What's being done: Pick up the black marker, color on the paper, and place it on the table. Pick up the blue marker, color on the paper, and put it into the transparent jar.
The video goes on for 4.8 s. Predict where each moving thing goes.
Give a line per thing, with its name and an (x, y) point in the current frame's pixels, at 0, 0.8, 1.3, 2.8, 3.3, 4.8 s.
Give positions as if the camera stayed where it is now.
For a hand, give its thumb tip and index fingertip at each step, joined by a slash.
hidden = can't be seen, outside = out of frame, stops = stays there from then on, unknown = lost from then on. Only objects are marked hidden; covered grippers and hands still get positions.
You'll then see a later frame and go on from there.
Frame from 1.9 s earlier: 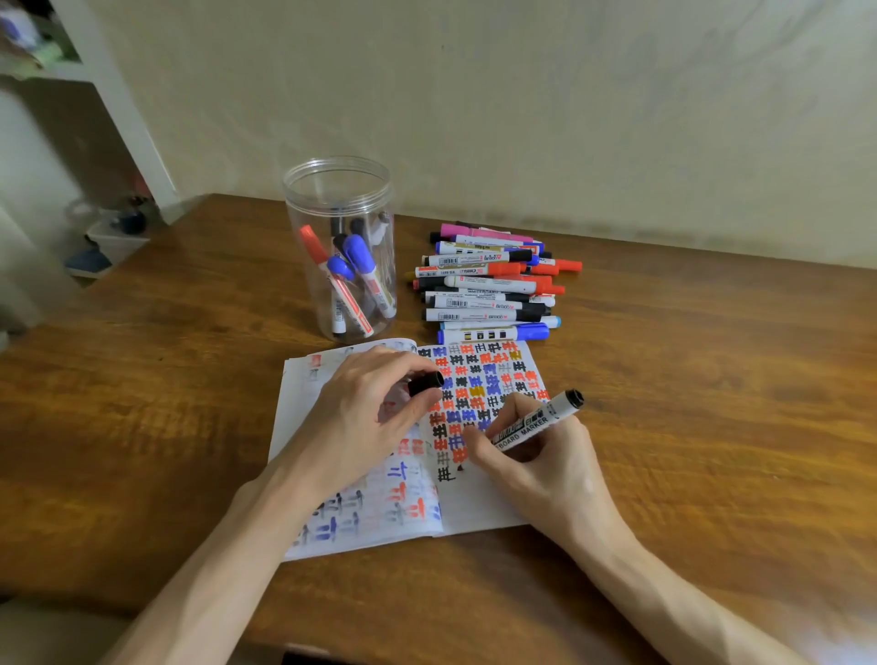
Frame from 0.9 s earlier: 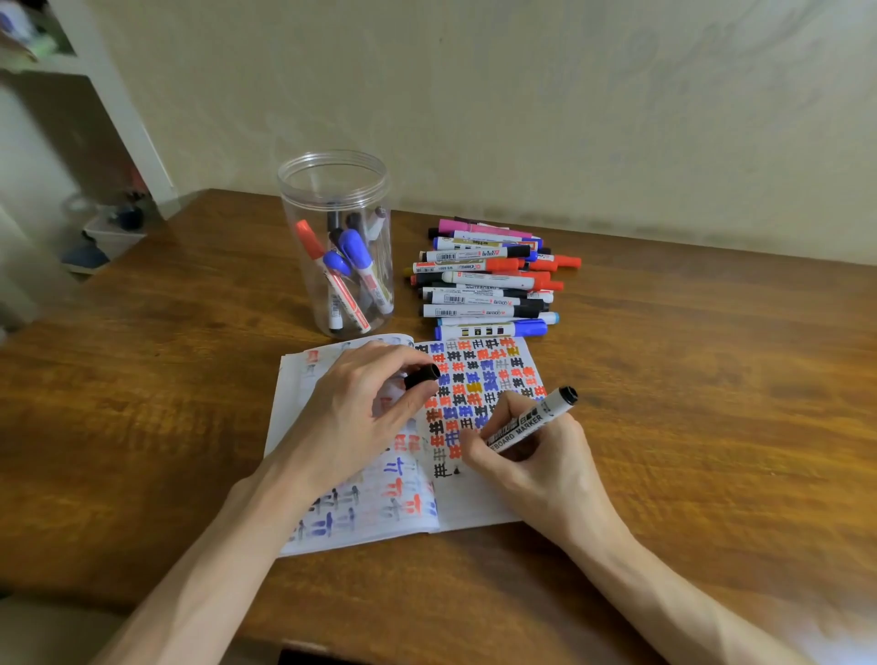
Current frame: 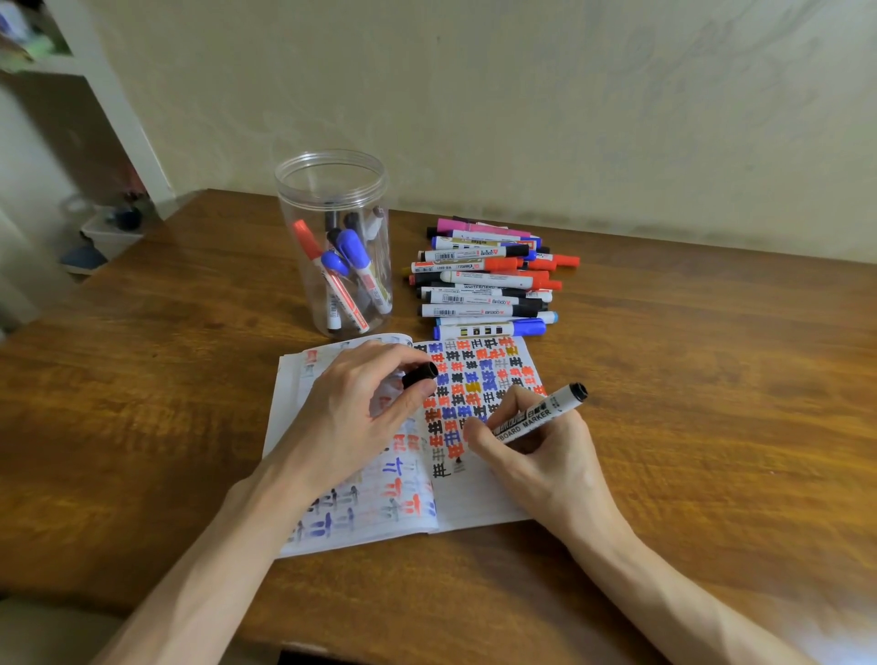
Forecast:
black marker with white barrel: (529, 420) (553, 388) (538, 371) (683, 327) (665, 345) (665, 345)
black marker cap: (419, 374) (434, 378) (441, 379) (643, 301) (627, 315) (627, 315)
blue marker with gold label: (484, 329) (484, 329) (484, 329) (484, 329) (484, 329) (513, 341)
blue marker cap: (529, 326) (529, 326) (529, 326) (529, 326) (529, 326) (518, 398)
left hand: (431, 386)/(432, 359) (432, 393)/(445, 360) (441, 405)/(453, 373) (468, 378)/(491, 340) (451, 345)/(457, 302) (470, 362)/(458, 324)
right hand: (465, 422)/(495, 441) (480, 391)/(498, 407) (514, 370)/(499, 379) (633, 334)/(644, 329) (629, 336)/(651, 319) (503, 364)/(507, 354)

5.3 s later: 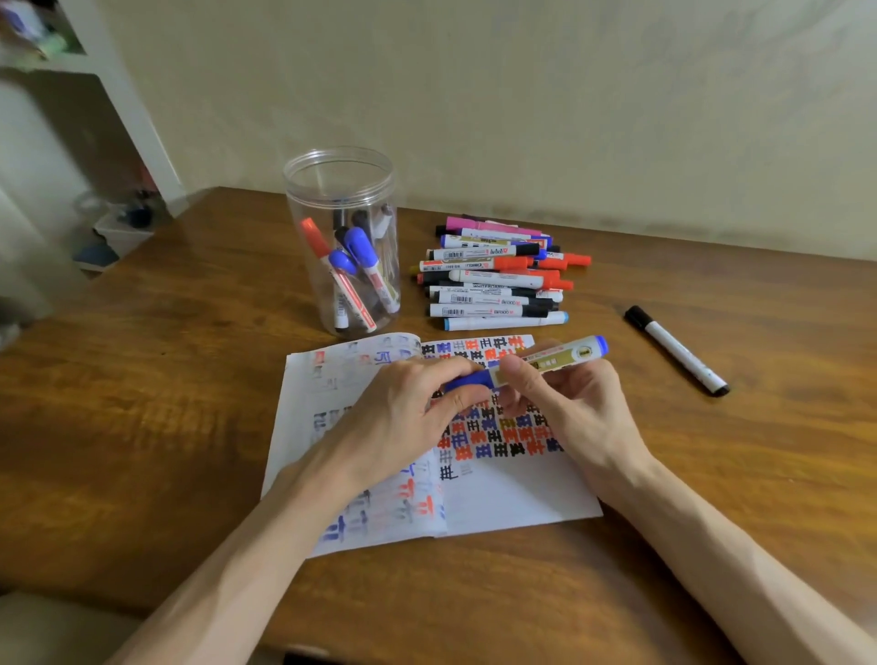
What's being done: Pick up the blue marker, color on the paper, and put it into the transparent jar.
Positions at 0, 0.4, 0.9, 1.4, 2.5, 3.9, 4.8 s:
left hand: (486, 390)/(486, 383) (485, 384)/(491, 394) (494, 392)/(492, 376) (487, 389)/(497, 392) (485, 377)/(489, 376) (491, 383)/(501, 406) (494, 390)/(479, 392)
right hand: (510, 363)/(503, 387) (510, 369)/(507, 381) (509, 354)/(509, 381) (512, 361)/(508, 383) (520, 347)/(509, 373) (514, 356)/(504, 376) (521, 347)/(513, 373)

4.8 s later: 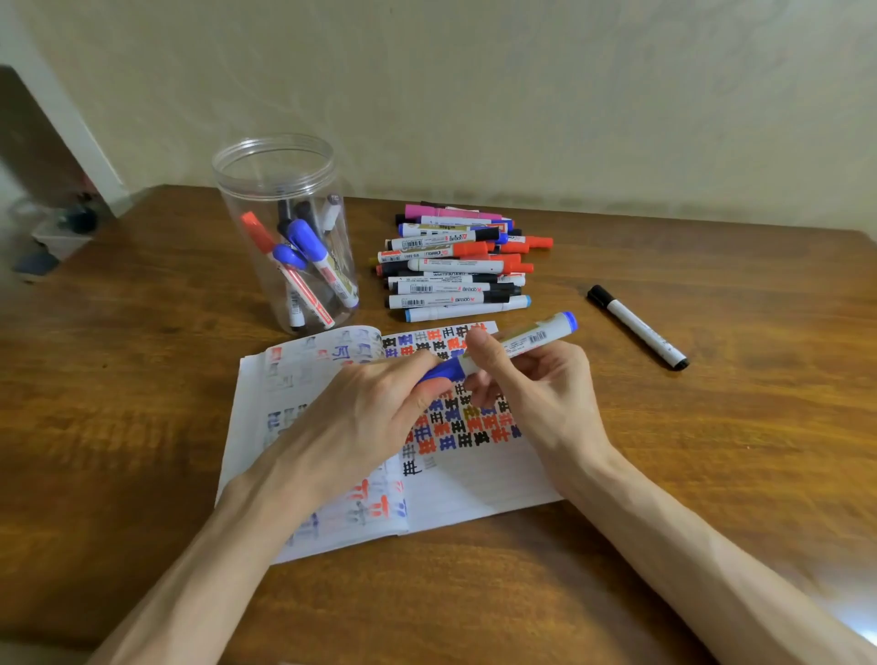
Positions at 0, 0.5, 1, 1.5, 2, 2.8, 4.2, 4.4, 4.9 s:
blue marker with gold label: (504, 348) (503, 349) (501, 356) (496, 350) (503, 350) (503, 362) (481, 403) (488, 399) (489, 398)
blue marker cap: (443, 373) (447, 377) (434, 391) (433, 384) (440, 380) (384, 339) (363, 349) stops
left hand: (450, 380)/(439, 383) (446, 379)/(444, 404) (437, 376)/(457, 387) (468, 391)/(446, 382) (445, 378)/(459, 396) (401, 341)/(411, 367) (389, 342)/(396, 356) stops
right hand: (477, 334)/(471, 362) (471, 343)/(468, 364) (460, 356)/(456, 369) (462, 339)/(460, 376) (467, 343)/(465, 382) (457, 365)/(460, 386) (438, 425)/(444, 438) (446, 417)/(453, 439) (447, 415)/(454, 436)

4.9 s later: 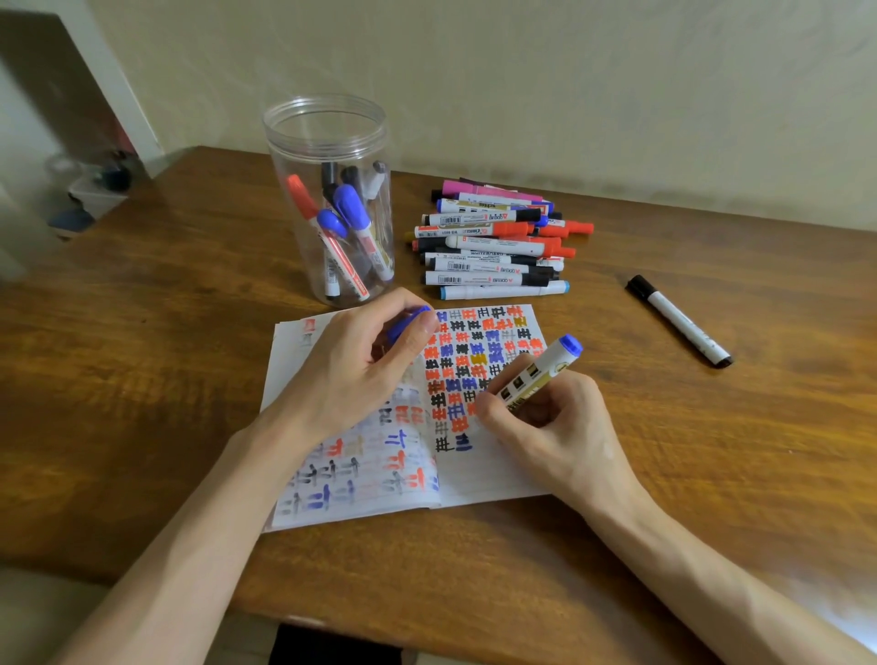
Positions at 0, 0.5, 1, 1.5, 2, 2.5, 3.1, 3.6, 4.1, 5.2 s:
blue marker with gold label: (529, 381) (533, 378) (533, 377) (532, 375) (569, 339) (539, 350) (511, 360) (506, 357) (492, 327) (293, 85)
blue marker cap: (407, 324) (410, 325) (414, 325) (429, 326) (449, 360) (442, 352) (448, 354) (446, 350) (448, 302) (259, 29)
left hand: (435, 319)/(437, 332) (436, 322)/(438, 334) (440, 327)/(440, 334) (440, 339)/(445, 311) (460, 377)/(468, 338) (453, 372)/(462, 340) (463, 367)/(473, 331) (467, 359)/(473, 333) (469, 322)/(470, 293) (276, 63)/outside
right hand: (484, 394)/(490, 416) (487, 391)/(489, 409) (488, 393)/(490, 411) (488, 390)/(491, 408) (534, 336)/(532, 338) (524, 349)/(509, 340) (534, 372)/(521, 350) (523, 365)/(513, 348) (515, 355)/(508, 324) (531, 304)/(526, 272)

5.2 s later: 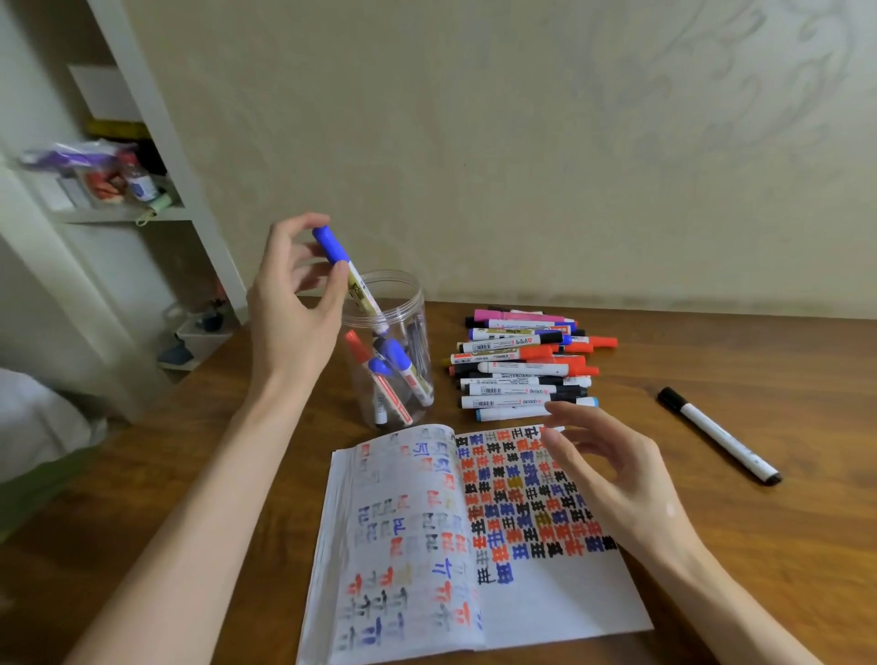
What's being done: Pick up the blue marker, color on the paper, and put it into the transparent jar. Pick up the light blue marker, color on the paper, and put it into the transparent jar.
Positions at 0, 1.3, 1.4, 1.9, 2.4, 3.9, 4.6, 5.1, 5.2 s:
blue marker with gold label: (352, 278) (379, 357) stops
blue marker cap: (330, 245) (363, 344) stops
white marker with light blue ends: (532, 410) (532, 410) (532, 410) (529, 420) (547, 410) (601, 460) (669, 435) (593, 508) (594, 501)
white cap with light blue end: (492, 414) (492, 414) (492, 414) (491, 422) (496, 416) (529, 471) (452, 436) (473, 466) (473, 466)
left hand: (341, 269)/(327, 227) (488, 419)/(491, 381) (486, 417)/(488, 382) (494, 424)/(483, 398) (495, 417)/(488, 408) (532, 474)/(530, 486) (443, 433)/(459, 432) (487, 471)/(489, 454) (487, 471)/(487, 453)
right hand: (552, 435)/(548, 401) (572, 431)/(571, 406) (573, 431)/(572, 407) (579, 433)/(576, 411) (578, 434)/(573, 429) (566, 448)/(554, 465) (633, 426)/(624, 455) (540, 517)/(547, 533) (544, 512)/(549, 535)

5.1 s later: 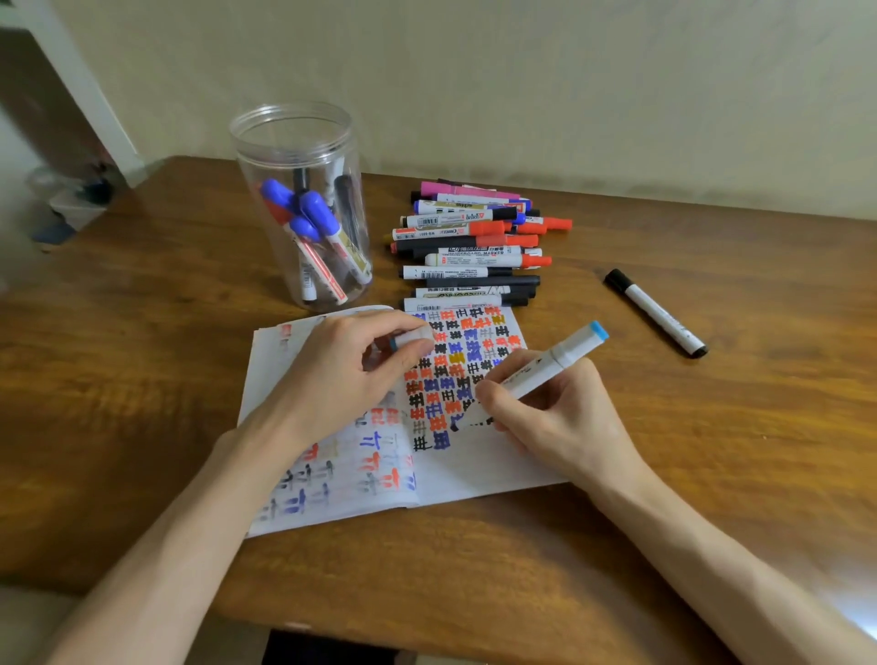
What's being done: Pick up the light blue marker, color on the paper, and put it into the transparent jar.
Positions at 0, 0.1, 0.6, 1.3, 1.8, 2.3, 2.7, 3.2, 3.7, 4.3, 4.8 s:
white marker with light blue ends: (534, 374) (536, 369) (529, 376) (536, 382) (540, 379) (534, 390) (538, 387) (539, 390) (547, 383) (557, 353) (561, 343)
white cap with light blue end: (412, 337) (411, 337) (409, 340) (409, 340) (410, 342) (410, 343) (410, 343) (410, 344) (411, 343) (434, 356) (437, 358)
left hand: (427, 341)/(431, 326) (427, 342)/(428, 326) (428, 343)/(429, 325) (429, 346)/(429, 324) (429, 347)/(430, 327) (427, 346)/(429, 330) (428, 346)/(429, 332) (427, 348)/(430, 335) (428, 347)/(432, 336) (441, 368)/(439, 347) (449, 371)/(446, 352)
right hand: (480, 385)/(486, 400) (485, 381)/(488, 402) (478, 388)/(486, 407) (482, 410)/(488, 404) (489, 408)/(497, 403) (488, 418)/(487, 413) (500, 418)/(491, 406) (499, 420)/(496, 411) (504, 414)/(499, 408) (507, 366)/(505, 367) (517, 355)/(515, 349)

